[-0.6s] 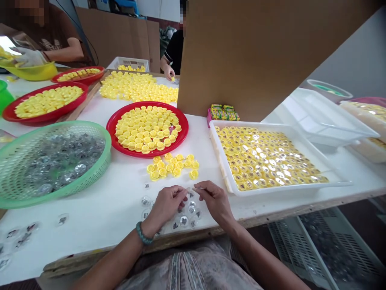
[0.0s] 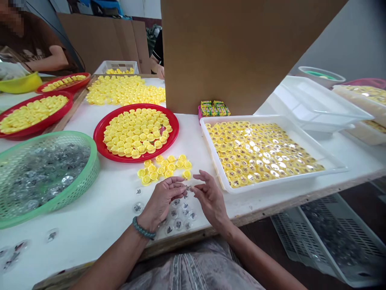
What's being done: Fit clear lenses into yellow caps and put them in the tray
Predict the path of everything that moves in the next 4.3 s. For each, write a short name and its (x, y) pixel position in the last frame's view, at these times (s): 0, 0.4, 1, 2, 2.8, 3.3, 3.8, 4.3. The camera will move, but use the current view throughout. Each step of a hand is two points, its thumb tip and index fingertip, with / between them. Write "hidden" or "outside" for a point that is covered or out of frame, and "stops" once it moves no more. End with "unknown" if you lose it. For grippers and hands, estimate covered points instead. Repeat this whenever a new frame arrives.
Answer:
yellow cap: (187, 174) (187, 174) (187, 174) (187, 174) (189, 183) (189, 185) (190, 182) (194, 178)
clear lens: (188, 188) (184, 186) (181, 188) (189, 188) (192, 181) (187, 178) (190, 181) (194, 177)
left hand: (188, 187)/(184, 180) (185, 188)/(182, 185) (182, 188)/(178, 186) (190, 190)/(187, 189) (184, 183)/(191, 176) (184, 183)/(189, 176) (170, 188)/(174, 184) (171, 208)/(176, 204)
right hand: (194, 189)/(196, 174) (188, 187)/(188, 188) (185, 188)/(186, 189) (188, 195)/(187, 184) (195, 185)/(191, 180) (192, 186)/(188, 186) (192, 185)/(190, 185) (188, 198)/(180, 196)

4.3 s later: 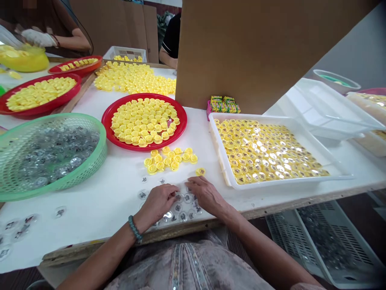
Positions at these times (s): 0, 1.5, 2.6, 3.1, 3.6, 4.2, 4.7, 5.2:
yellow cap: (175, 166) (175, 166) (175, 166) (181, 182) (182, 184) (183, 183) (191, 161) (204, 169)
clear lens: hidden (183, 181) (179, 181) (185, 180) (182, 182) (182, 181) (193, 175) (204, 169)
left hand: (176, 197)/(181, 194) (177, 185)/(183, 181) (177, 179)/(176, 178) (182, 183)/(183, 175) (182, 184)/(181, 172) (181, 183)/(183, 177) (168, 179)/(171, 177) (154, 188)/(157, 185)
right hand: (193, 189)/(185, 187) (189, 187)/(184, 187) (182, 186)/(180, 177) (188, 182)/(181, 179) (185, 184)/(183, 186) (186, 186)/(188, 186) (192, 162)/(194, 167) (166, 189)/(160, 188)

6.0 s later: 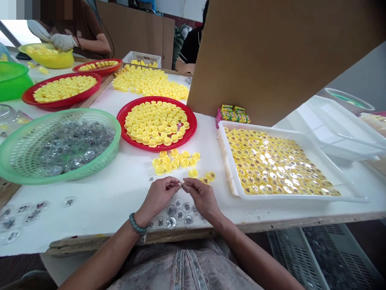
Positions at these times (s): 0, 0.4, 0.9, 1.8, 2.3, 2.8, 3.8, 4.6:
yellow cap: (194, 172) (194, 172) (194, 172) (193, 172) (188, 184) (186, 187) (197, 176) (197, 176)
clear lens: (182, 184) (188, 183) (192, 183) (202, 184) (196, 186) (185, 184) (197, 175) (197, 175)
left hand: (179, 188)/(180, 184) (187, 187)/(186, 183) (193, 185)/(189, 182) (195, 177)/(201, 170) (183, 184)/(190, 183) (182, 184)/(187, 184) (148, 184)/(154, 181) (168, 190)/(166, 186)
right hand: (187, 186)/(182, 181) (192, 186)/(191, 181) (195, 183)/(196, 185) (203, 189)/(202, 180) (195, 189)/(193, 181) (186, 191)/(187, 187) (176, 185)/(173, 183) (168, 186)/(170, 187)

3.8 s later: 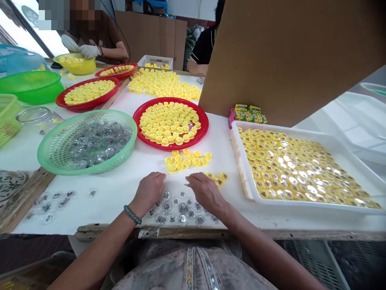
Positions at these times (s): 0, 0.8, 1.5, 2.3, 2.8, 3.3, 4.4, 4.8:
clear lens: hidden (179, 185) (185, 183) (180, 185) (191, 185) (190, 183) (188, 199) hidden
yellow cap: (171, 168) (171, 168) (171, 168) (171, 168) (172, 170) (173, 178) (181, 183) (180, 182)
left hand: (161, 181)/(166, 179) (181, 188)/(179, 184) (185, 185)/(183, 182) (184, 184)/(180, 179) (171, 173)/(174, 170) (173, 180)/(176, 174) (178, 186)/(184, 180) (178, 186)/(182, 179)
right hand: (189, 184)/(186, 181) (181, 184)/(182, 185) (188, 182)/(189, 184) (178, 191)/(178, 183) (187, 190)/(189, 182) (189, 188)/(186, 180) (192, 201)/(185, 197) (195, 196)/(189, 196)

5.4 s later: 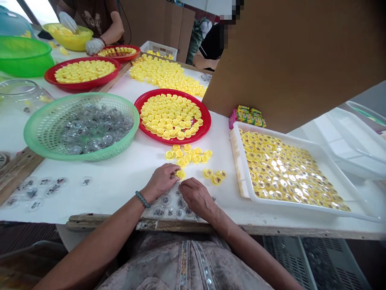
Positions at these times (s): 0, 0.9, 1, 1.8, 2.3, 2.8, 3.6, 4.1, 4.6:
clear lens: (180, 185) (188, 180) (188, 180) (185, 178) (182, 177) (184, 179) (186, 184) (183, 174) (184, 175)
left hand: (178, 178)/(182, 170) (189, 182)/(185, 179) (188, 182)/(185, 180) (187, 181)/(184, 179) (186, 181)/(184, 176) (186, 179)/(187, 177) (184, 183)/(186, 183) (177, 175)/(182, 176) (180, 176)/(186, 176)
right hand: (183, 191)/(181, 194) (194, 180)/(192, 183) (193, 180)/(192, 183) (191, 179)/(189, 178) (194, 176)/(192, 168) (184, 182)/(185, 173) (187, 188)/(184, 180) (186, 178)/(182, 174) (187, 181)/(184, 180)

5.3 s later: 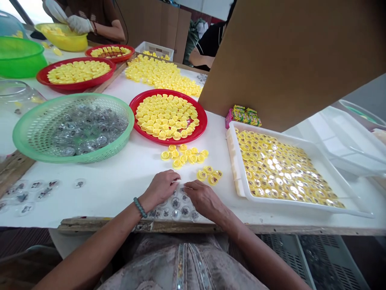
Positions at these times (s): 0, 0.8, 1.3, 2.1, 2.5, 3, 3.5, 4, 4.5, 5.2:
yellow cap: (177, 164) (177, 164) (177, 164) (179, 164) (181, 176) (181, 175) (180, 174) (184, 176) (178, 171) (181, 175)
clear lens: (180, 187) (185, 176) (180, 178) (192, 177) (194, 179) (193, 179) (189, 178) (185, 177) (181, 174) (181, 174)
left hand: (177, 180)/(181, 181) (183, 179)/(184, 177) (181, 175)/(180, 173) (177, 167)/(182, 162) (178, 179)/(182, 169) (182, 179)/(181, 173) (180, 178)/(182, 169) (185, 178)/(186, 177) (183, 175)/(184, 171) (177, 176)/(184, 171)
right hand: (191, 195)/(183, 195) (186, 176)/(186, 178) (181, 180)/(181, 177) (188, 179)/(189, 170) (190, 183)/(191, 176) (196, 180)/(192, 176) (202, 193)/(196, 193) (186, 179)/(188, 180) (183, 178)/(180, 168) (185, 178)/(183, 173)

